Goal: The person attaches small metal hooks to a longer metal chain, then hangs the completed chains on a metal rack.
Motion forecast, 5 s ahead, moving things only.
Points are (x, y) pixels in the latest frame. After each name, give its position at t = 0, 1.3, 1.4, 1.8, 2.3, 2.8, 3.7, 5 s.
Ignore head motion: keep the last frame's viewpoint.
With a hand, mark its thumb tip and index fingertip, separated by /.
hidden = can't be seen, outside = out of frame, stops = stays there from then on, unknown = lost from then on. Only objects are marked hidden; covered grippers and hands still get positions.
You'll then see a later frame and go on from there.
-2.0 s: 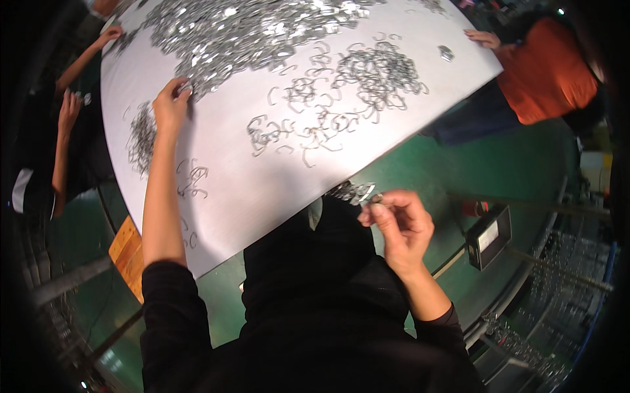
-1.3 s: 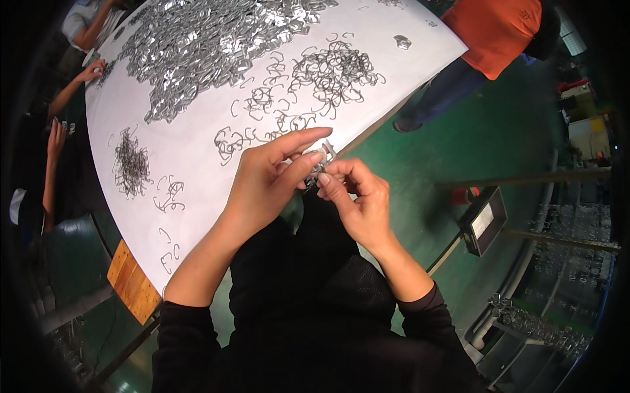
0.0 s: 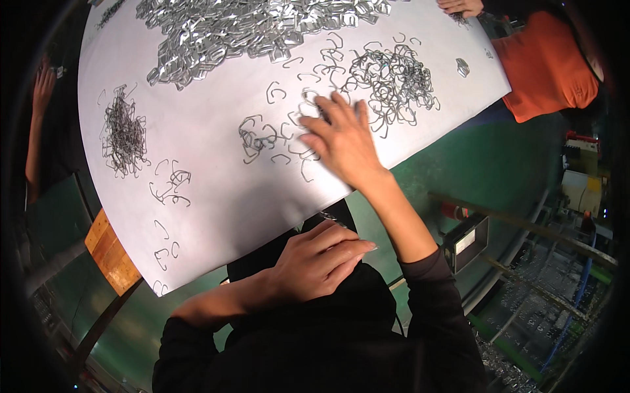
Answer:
chain of metal buckles and hooks: (332, 218) (329, 221) (329, 221) (321, 225) (313, 231) (327, 228) (348, 244) (360, 232)
silver metal buckle: (371, 247) (362, 245) (360, 246) (356, 250) (358, 254) (360, 252) (353, 243) hidden
C-shaped wire hook: hidden hidden hidden hidden hidden (325, 104) (366, 239) (369, 245)
left hand: (355, 253)/(369, 245) (346, 251)/(357, 244) (345, 252)/(357, 244) (341, 254)/(354, 249) (342, 258)/(355, 254) (343, 256)/(356, 250) (342, 249)/(356, 235) (215, 93)/(217, 86)
right hand: (305, 137)/(307, 119) (345, 83)/(346, 78) (338, 89)/(340, 84) (324, 96)/(326, 92) (349, 99)/(343, 98) (331, 106)/(333, 104) (373, 249)/(386, 241) (369, 248)/(381, 251)

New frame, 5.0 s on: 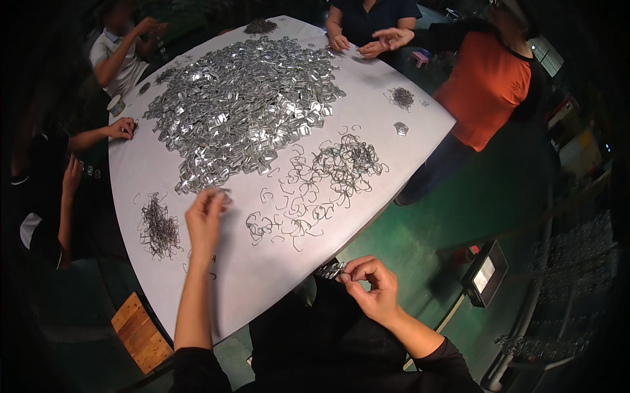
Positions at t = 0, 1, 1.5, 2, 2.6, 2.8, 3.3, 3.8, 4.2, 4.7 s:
silver metal buckle: (222, 195) (342, 260) (333, 275) (332, 276) (332, 277) (334, 276) (337, 268) (351, 273) (355, 271) (343, 271)
C-shaped wire hook: hidden hidden hidden hidden (343, 143) (344, 160) (346, 271) (360, 275) (360, 276) (347, 275)
left hand: (220, 199)/(221, 195) (336, 269)/(338, 255) (327, 279)/(330, 274) (324, 281)/(328, 277) (325, 282)/(328, 277) (327, 281)/(330, 276) (330, 273)/(335, 265) (279, 241)/(280, 230) (205, 178)/(194, 175) (198, 178)/(192, 174)
right hand: (344, 279)/(353, 277) (342, 272)/(353, 272) (344, 198)/(345, 189) (328, 170)/(328, 164) (343, 143)/(344, 142) (347, 154)/(346, 154) (351, 274)/(354, 259) (360, 282)/(373, 276) (361, 281)/(373, 275) (349, 279)/(359, 273)

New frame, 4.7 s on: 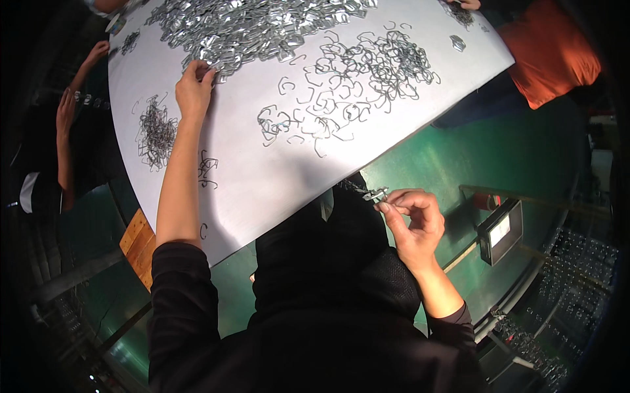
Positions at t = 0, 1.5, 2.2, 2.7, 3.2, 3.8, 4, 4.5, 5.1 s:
silver metal buckle: (209, 73) (376, 193) (381, 198) (384, 198) (377, 201) (373, 202) (374, 201) (366, 179) (375, 187)
C-shaped wire hook: hidden hidden hidden hidden hidden hidden (391, 72) (389, 166) (392, 188)
left hand: (211, 70)/(204, 67) (361, 201)/(366, 188) (363, 206)/(369, 197) (367, 207)/(372, 196) (362, 209)/(366, 200) (358, 209)/(364, 202) (358, 208)/(363, 200) (351, 189)/(354, 172) (341, 177)/(348, 157)
right hand: (382, 206)/(397, 202) (411, 121)/(414, 117) (412, 79)/(415, 65) (391, 46)/(389, 39) (401, 55)/(401, 52) (397, 73)/(400, 73) (397, 70)/(399, 68) (394, 168)/(394, 165) (389, 195)/(392, 189)

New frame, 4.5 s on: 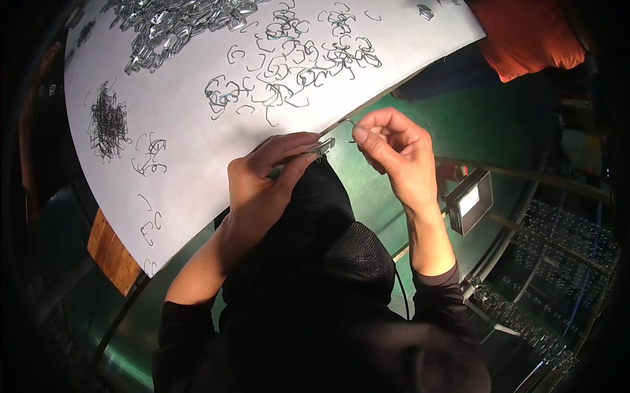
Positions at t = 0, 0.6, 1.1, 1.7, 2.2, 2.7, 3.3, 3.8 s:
chain of metal buckles and hooks: (321, 149) (331, 155) (320, 159) (318, 164) (278, 167) hidden hidden hidden
silver metal buckle: (324, 145) (335, 153) (345, 153) hidden hidden hidden hidden hidden
silver metal buckle: hidden hidden hidden (323, 136) (313, 175) hidden hidden hidden
C-shaped wire hook: (349, 130) (354, 153) (362, 156) (321, 158) hidden hidden hidden hidden
left hand: (307, 158)/(310, 138) (296, 144)/(301, 120) (192, 44)/(186, 40) (315, 151)/(316, 137) (308, 184)/(305, 173) (322, 170)/(317, 168) (316, 170)/(315, 165) (321, 170)/(321, 165)
right hand: (355, 131)/(356, 128) (351, 162)/(354, 155) (357, 164)/(363, 159) (319, 166)/(330, 157) (322, 114)/(333, 91) (96, 105)/(94, 92) (99, 104)/(96, 95) (97, 143)/(94, 137)

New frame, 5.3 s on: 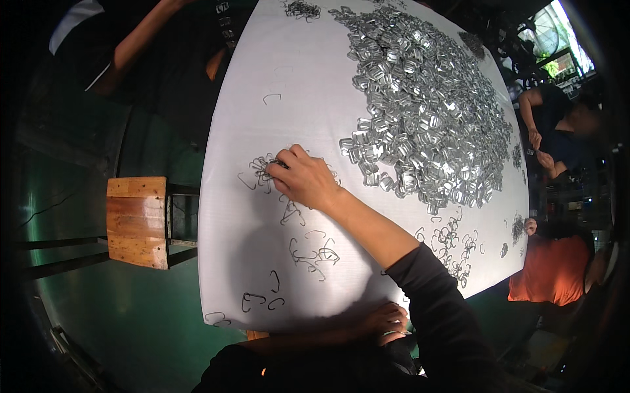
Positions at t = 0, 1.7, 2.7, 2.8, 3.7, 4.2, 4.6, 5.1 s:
large bunch of thin wire hooks: (285, 177) (529, 226) (514, 227) stops
left hand: (401, 336)/(401, 333) (380, 333)/(386, 329) unknown
right hand: (279, 179)/(274, 171) (533, 213)/(532, 210) (513, 219)/(511, 218) (513, 220)/(512, 219) (527, 243)/(525, 243) (521, 235)/(521, 235) (535, 226)/(532, 225) (347, 150)/(341, 148)

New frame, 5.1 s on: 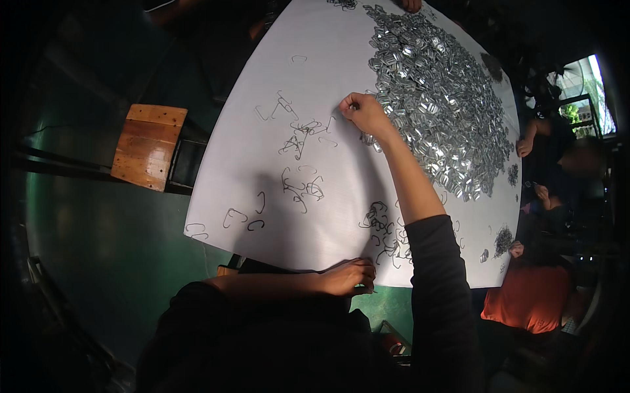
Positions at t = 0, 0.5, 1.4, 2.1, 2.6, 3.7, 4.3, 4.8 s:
small bunch of thin wire hooks: (299, 131) (299, 131) (299, 131) (287, 122) (297, 115) (505, 247) hidden hidden
left hand: (368, 293)/(369, 289) (372, 298)/(370, 294) (375, 298)/(373, 295) (373, 298)/(391, 282) (368, 290)/(368, 287) (342, 292)/(350, 292) (359, 295)/(362, 291) (372, 297)/(370, 294)
right hand: (349, 112)/(344, 110) (316, 109)/(323, 91) (283, 155)/(312, 111) (293, 123)/(291, 116) (307, 112)/(305, 109) (508, 247)/(508, 248) (487, 161)/(488, 156) (292, 117)/(292, 115)

